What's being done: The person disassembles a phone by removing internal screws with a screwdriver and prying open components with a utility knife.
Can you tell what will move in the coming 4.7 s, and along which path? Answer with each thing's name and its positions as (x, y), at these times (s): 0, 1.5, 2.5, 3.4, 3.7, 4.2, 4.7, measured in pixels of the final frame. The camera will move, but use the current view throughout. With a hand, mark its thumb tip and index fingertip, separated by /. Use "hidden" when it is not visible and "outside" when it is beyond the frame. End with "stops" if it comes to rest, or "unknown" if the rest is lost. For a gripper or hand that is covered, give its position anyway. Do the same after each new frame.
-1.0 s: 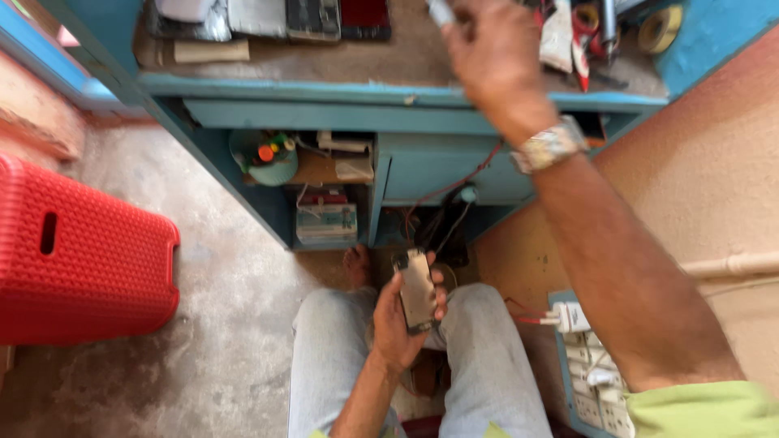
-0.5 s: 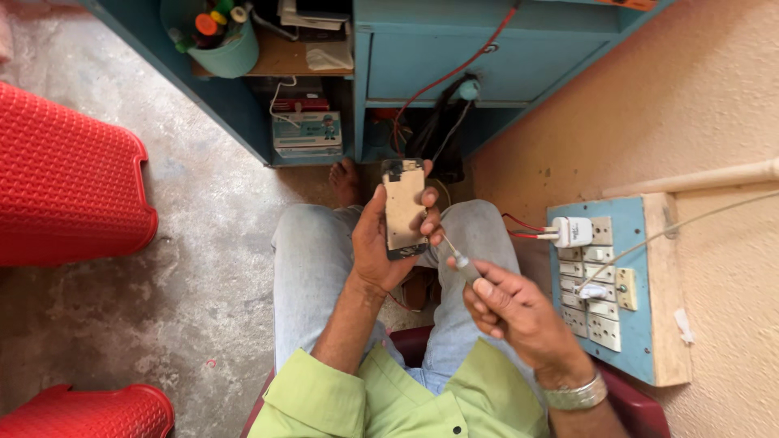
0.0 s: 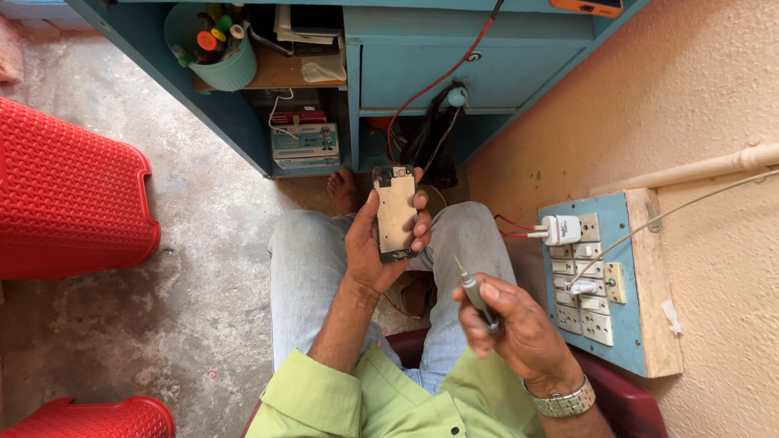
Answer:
phone screen assembly with metal backplate: (396, 214) (405, 223) (406, 222) (414, 229) stops
small gray precision screwdriver: (475, 294) hidden (465, 297) (451, 289) stops
left hand: (370, 191)/(417, 172) (381, 199)/(434, 185) (384, 200)/(428, 189) (394, 206)/(440, 191) (400, 209)/(441, 192) (400, 208)/(442, 193) (408, 212)/(443, 196)
right hand: (489, 285)/(456, 295) (492, 286)/(473, 279) (457, 301)/(459, 284) (438, 291)/(439, 273) (437, 291)/(439, 272) (436, 292)/(438, 270) (435, 283)/(443, 272)

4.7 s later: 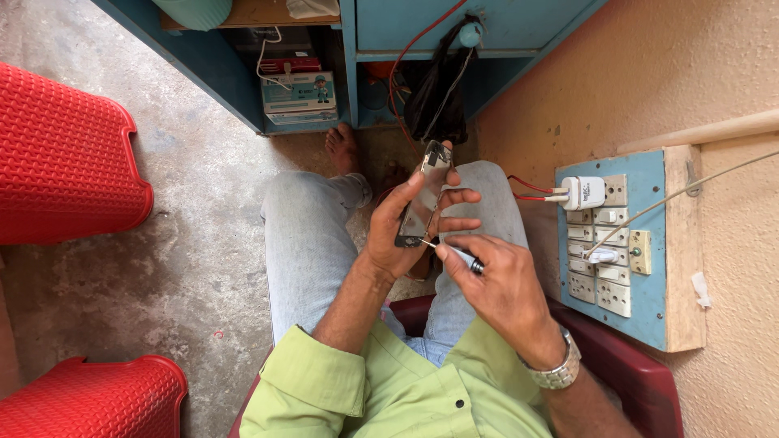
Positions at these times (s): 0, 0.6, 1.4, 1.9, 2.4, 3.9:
phone screen assembly with metal backplate: (422, 196) (421, 197) (417, 197) (417, 195) (406, 192) (414, 198)
small gray precision screwdriver: (459, 254) (452, 254) (449, 252) (449, 251) (491, 252) (468, 258)
left hand: (412, 175)/(451, 156) (410, 174)/(446, 168) (408, 174)/(442, 172) (404, 171)/(439, 164) (378, 163)/(428, 138) (383, 176)/(434, 135)
right hand: (442, 253)/(450, 242) (437, 261)/(452, 250) (434, 260)/(451, 246) (443, 262)/(441, 244) (501, 251)/(485, 244) (442, 261)/(435, 259)

